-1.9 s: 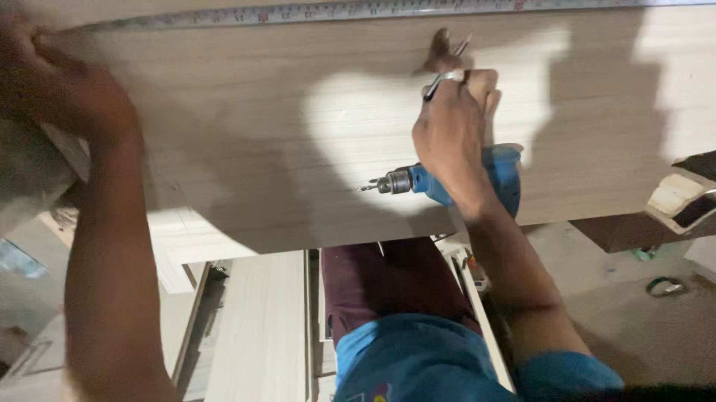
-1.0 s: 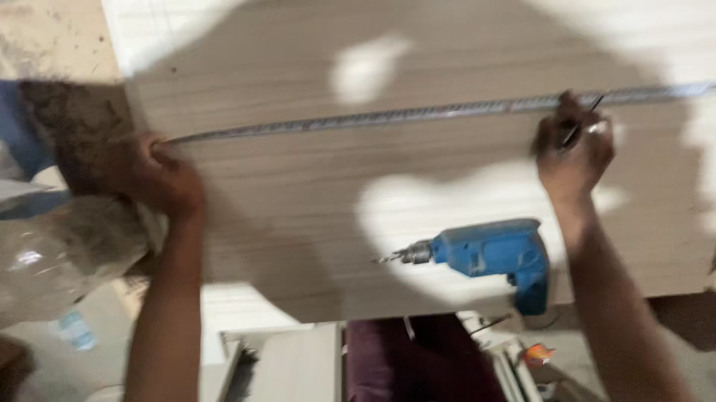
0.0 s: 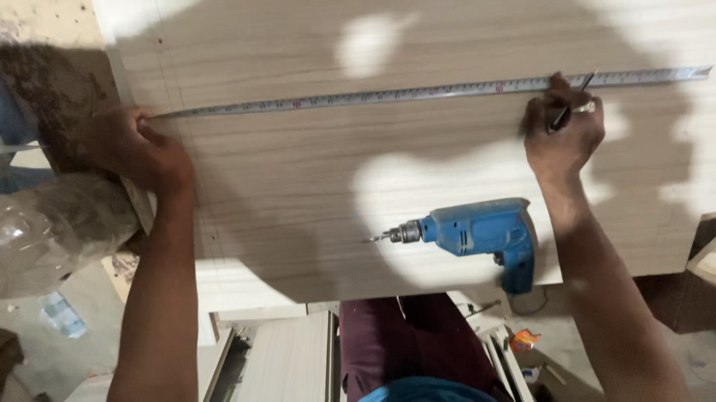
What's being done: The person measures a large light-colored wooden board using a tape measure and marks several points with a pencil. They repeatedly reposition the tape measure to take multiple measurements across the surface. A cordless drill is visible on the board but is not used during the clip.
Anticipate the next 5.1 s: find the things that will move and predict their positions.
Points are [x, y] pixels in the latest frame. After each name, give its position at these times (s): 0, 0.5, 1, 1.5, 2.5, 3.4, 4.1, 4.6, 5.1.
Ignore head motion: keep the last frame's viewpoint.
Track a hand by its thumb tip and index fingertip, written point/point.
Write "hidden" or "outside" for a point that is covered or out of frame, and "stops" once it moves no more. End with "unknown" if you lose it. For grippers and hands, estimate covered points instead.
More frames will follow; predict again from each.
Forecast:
blue tape measure: [386, 95] [408, 78] [389, 88] [391, 85] [410, 63] [386, 121] [380, 87] [414, 78] [456, 72]
black and silver pencil: [572, 100] [595, 78] [572, 91] [570, 80] [550, 70] [567, 123] [572, 100] [587, 94] [579, 91]
left hand: [140, 120]/[144, 116] [120, 119]/[123, 108] [136, 123]/[137, 107] [137, 140]/[132, 128] [58, 80]/[47, 80] [124, 148]/[127, 152] unknown
right hand: [543, 106]/[556, 93] [558, 78]/[569, 66] [544, 89]/[562, 74] [530, 89]/[545, 67] [524, 79]/[541, 54] [542, 121]/[557, 98] [530, 111]/[565, 84] [546, 103]/[580, 75] [540, 105]/[575, 76]

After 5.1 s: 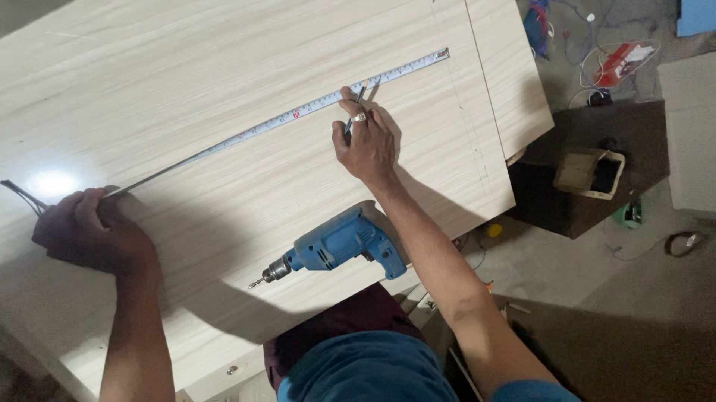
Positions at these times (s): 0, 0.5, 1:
blue tape measure: [263, 126] [261, 101] [234, 74]
black and silver pencil: [355, 108] [347, 83] [332, 53]
left hand: [105, 203]/[104, 203] [93, 185]/[106, 181] [74, 154]/[92, 150]
right hand: [337, 126]/[344, 101] [333, 108]/[337, 75] [319, 72]/[320, 40]

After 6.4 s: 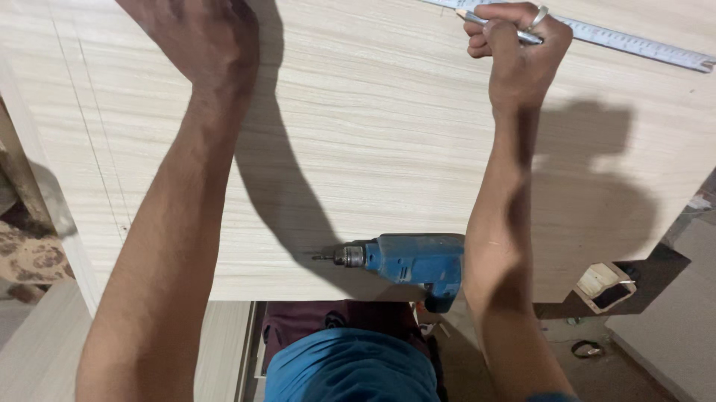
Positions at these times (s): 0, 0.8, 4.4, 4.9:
blue tape measure: hidden [558, 84] outside outside
black and silver pencil: [499, 27] hidden outside outside
right hand: [497, 26]/[480, 18] [412, 142]/[418, 102] [516, 28]/[531, 20] [455, 13]/[470, 6]

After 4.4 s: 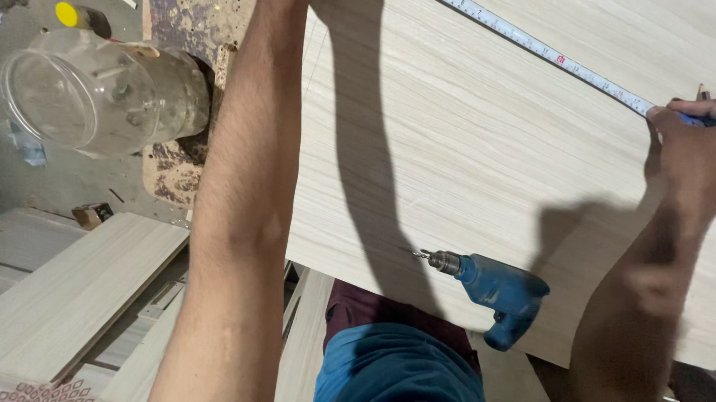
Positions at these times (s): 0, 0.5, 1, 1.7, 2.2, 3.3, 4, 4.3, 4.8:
blue tape measure: [565, 63] [521, 54] [539, 48] [497, 51] [671, 151] [644, 85] [654, 95] [655, 94] [634, 103]
black and silver pencil: [700, 98] [654, 72] [687, 108] [650, 153] [547, 215] outside outside outside outside
right hand: [659, 116]/[673, 113] [614, 96]/[626, 93] [651, 124]/[662, 114] [620, 156]/[631, 159] [553, 198]/[541, 191] [672, 129]/outside [665, 142]/outside [670, 149]/outside [688, 153]/outside

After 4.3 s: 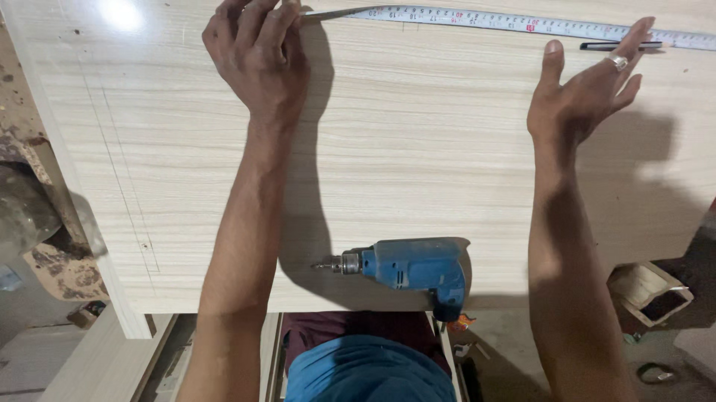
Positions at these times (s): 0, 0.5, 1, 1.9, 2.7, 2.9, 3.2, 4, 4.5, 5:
blue tape measure: [487, 20] [473, 37] [471, 34] [331, 18] [373, 20] [364, 22] [359, 21] [351, 26] [342, 34] [393, 43]
black and silver pencil: [622, 46] [627, 57] [662, 89] hidden [665, 75] stops
left hand: [288, 8]/outside [299, 21]/[298, 16] [299, 46]/[300, 47] [469, 32]/[488, 17] [511, 40]/[545, 31] [505, 42]/[552, 23] [504, 42]/[554, 21] [501, 49]/[553, 24] [467, 74]/[485, 63] [432, 150]/[443, 158]
right hand: [556, 62]/[641, 36] [574, 60]/[644, 40] [616, 73]/[686, 81] unknown

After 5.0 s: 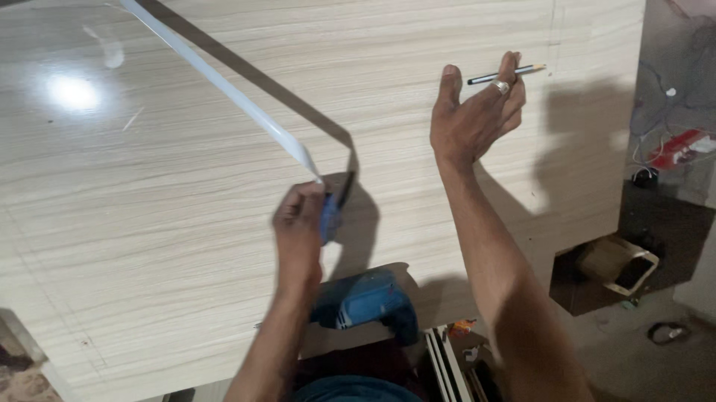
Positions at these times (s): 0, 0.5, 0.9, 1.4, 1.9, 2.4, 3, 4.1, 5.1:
blue tape measure: [246, 106] [251, 111] [375, 84] [387, 90] [345, 87] [340, 90] [344, 92] [334, 86] [341, 95]
left hand: [315, 189]/[329, 193] [185, 201]/[183, 204] [211, 127]/[218, 121] [238, 112]/[236, 104] [164, 112]/[160, 109] [169, 115]/[167, 106] [163, 119]/[169, 122] [167, 119]/[168, 114] [167, 118]/[171, 119]
right hand: [447, 72]/[510, 57] [447, 69]/[515, 53] [444, 71]/[517, 55] [454, 80]/[514, 62] [455, 92]/[513, 67] [465, 87]/[509, 67] [458, 81]/[521, 62] [457, 80]/[510, 59] [468, 91]/[529, 67]

